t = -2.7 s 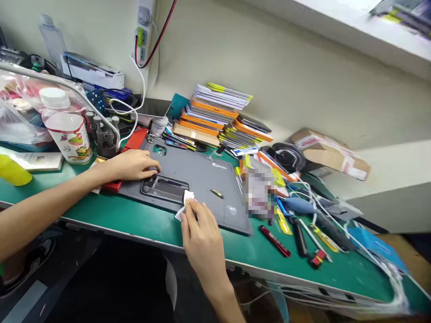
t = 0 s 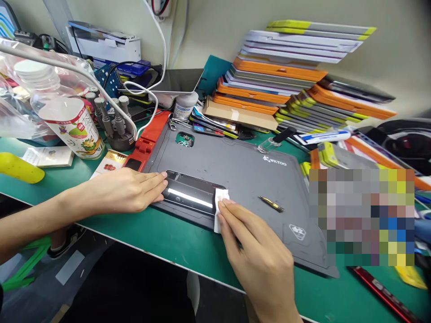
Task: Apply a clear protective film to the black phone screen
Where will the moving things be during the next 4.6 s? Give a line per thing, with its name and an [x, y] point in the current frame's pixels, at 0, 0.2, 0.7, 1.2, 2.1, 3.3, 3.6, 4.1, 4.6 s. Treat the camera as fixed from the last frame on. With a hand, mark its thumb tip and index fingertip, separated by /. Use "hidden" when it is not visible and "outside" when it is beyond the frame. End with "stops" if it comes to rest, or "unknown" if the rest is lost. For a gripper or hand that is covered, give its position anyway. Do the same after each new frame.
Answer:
small white cleaning wipe: [220, 205] [220, 205] [220, 205] [198, 205] [167, 199] [171, 207] [179, 207] [195, 207] [217, 198]
left hand: [157, 199]/[171, 189] [157, 199]/[168, 189] [158, 198]/[166, 187] [158, 199]/[163, 187] [157, 200]/[156, 184] [136, 213]/[122, 217] [138, 214]/[123, 218] [137, 204]/[119, 215] [141, 191]/[127, 199]
right hand: [222, 220]/[218, 204] [222, 219]/[218, 205] [221, 219]/[216, 206] [206, 220]/[192, 207] [175, 211]/[162, 201] [182, 222]/[162, 208] [186, 221]/[171, 207] [200, 226]/[186, 207] [215, 216]/[205, 197]

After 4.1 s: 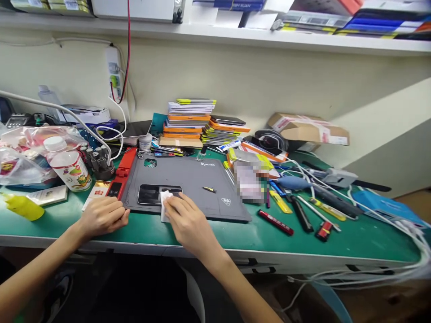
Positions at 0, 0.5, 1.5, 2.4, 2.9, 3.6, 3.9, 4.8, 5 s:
small white cleaning wipe: [165, 203] [177, 194] [145, 192] [146, 205] [141, 199] [179, 208] [179, 197] [156, 200] [181, 205]
left hand: [128, 208]/[116, 220] [129, 199]/[120, 209] [149, 173]/[148, 176] [150, 174]/[149, 177] [148, 172]/[148, 174] [153, 177]/[149, 178] [154, 186]/[148, 182] stops
right hand: [170, 213]/[160, 205] [178, 206]/[170, 196] [136, 203]/[134, 193] [133, 227]/[136, 208] [127, 214]/[134, 197] [175, 221]/[173, 206] [174, 211]/[172, 199] [150, 217]/[149, 202] [177, 218]/[172, 205]

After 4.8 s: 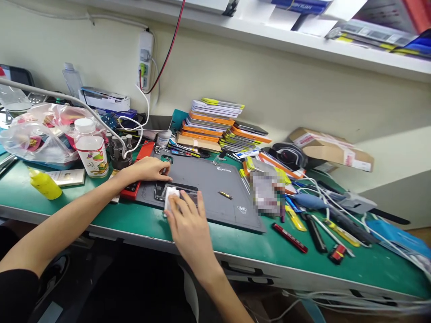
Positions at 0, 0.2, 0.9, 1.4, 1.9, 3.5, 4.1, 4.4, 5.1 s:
black smartphone: [179, 192] [179, 192] [179, 192] [187, 192] [187, 190] [197, 156] [199, 157] [201, 156] [203, 159]
small white cleaning wipe: [170, 196] [196, 204] [203, 189] stops
left hand: [171, 181]/[164, 176] [170, 182]/[165, 177] [169, 168]/[160, 174] [182, 201]/[176, 182] [178, 205]/[177, 183] [176, 170]/[177, 149] [177, 166]/[175, 150] [178, 167]/[176, 153] [179, 171]/[178, 154]
right hand: [168, 211]/[166, 196] [194, 217]/[190, 202] [211, 177]/[199, 177] [204, 180]/[194, 179] [201, 178]/[193, 176] [212, 164]/[203, 158] [212, 167]/[206, 155] [213, 165]/[205, 156] [210, 166]/[204, 162]

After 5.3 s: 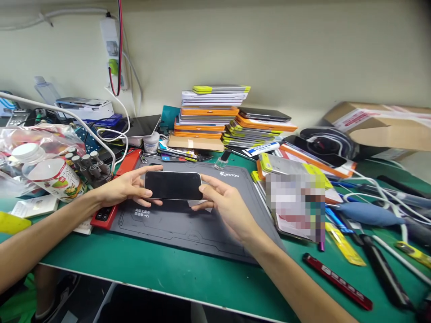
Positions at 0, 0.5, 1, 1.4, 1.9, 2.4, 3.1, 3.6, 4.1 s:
black smartphone: [173, 186] [161, 181] [157, 203] [146, 216] [99, 227] [99, 227] [99, 227] [99, 227] [151, 212]
small white cleaning wipe: [199, 205] [196, 201] [192, 198] [182, 196] [146, 199] [136, 200] [176, 207] [186, 209] [187, 207]
left hand: [154, 194]/[161, 167] [153, 183]/[158, 168] [156, 182]/[159, 183] [153, 179]/[158, 191] [131, 158]/[147, 175] [134, 161]/[149, 177] [140, 167]/[149, 181] [142, 165]/[151, 179] [164, 218]/[169, 192]
right hand: [200, 183]/[194, 175] [200, 200]/[201, 201] [193, 195]/[194, 198] [186, 197]/[186, 201] [151, 210]/[146, 205] [141, 215]/[133, 206] [185, 225]/[171, 207] [191, 227]/[179, 208] [189, 226]/[178, 208]

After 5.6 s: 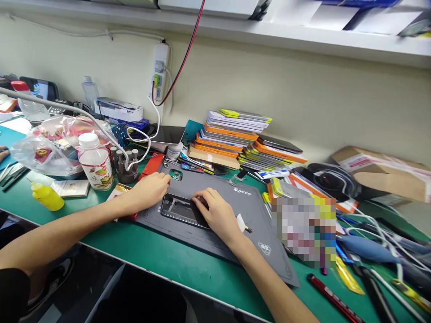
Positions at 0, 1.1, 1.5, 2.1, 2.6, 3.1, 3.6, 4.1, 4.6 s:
left hand: [169, 185]/[172, 188] [177, 214]/[169, 198] [178, 209]/[167, 201] [171, 218]/[167, 196] stops
right hand: [196, 198]/[194, 201] [194, 201]/[194, 202] [195, 201]/[194, 202] [198, 196]/[195, 199] [198, 196]/[194, 198] [204, 195]/[195, 196] [209, 196]/[198, 193] [207, 208]/[201, 203] [206, 205]/[201, 200]

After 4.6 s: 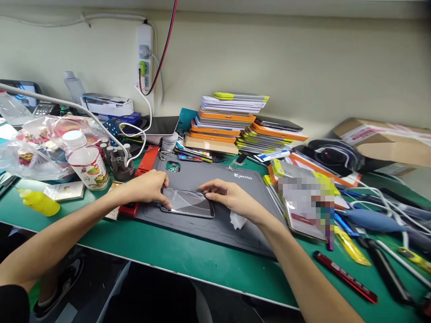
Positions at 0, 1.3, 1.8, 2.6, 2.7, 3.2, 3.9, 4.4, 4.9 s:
small white cleaning wipe: [238, 220] [238, 220] [238, 220] [238, 220] [238, 220] [238, 220] [234, 215] [194, 222] [195, 205]
left hand: [172, 210]/[165, 188] [173, 209]/[165, 187] [167, 217]/[165, 189] [169, 216]/[167, 193] [169, 216]/[167, 193] [169, 211]/[167, 189] stops
right hand: [206, 194]/[200, 190] [206, 193]/[199, 190] [206, 193]/[198, 192] [204, 194]/[198, 193] [204, 194]/[198, 193] [214, 187]/[206, 186] [240, 219]/[235, 212] [209, 222]/[202, 216] [217, 211]/[210, 198]

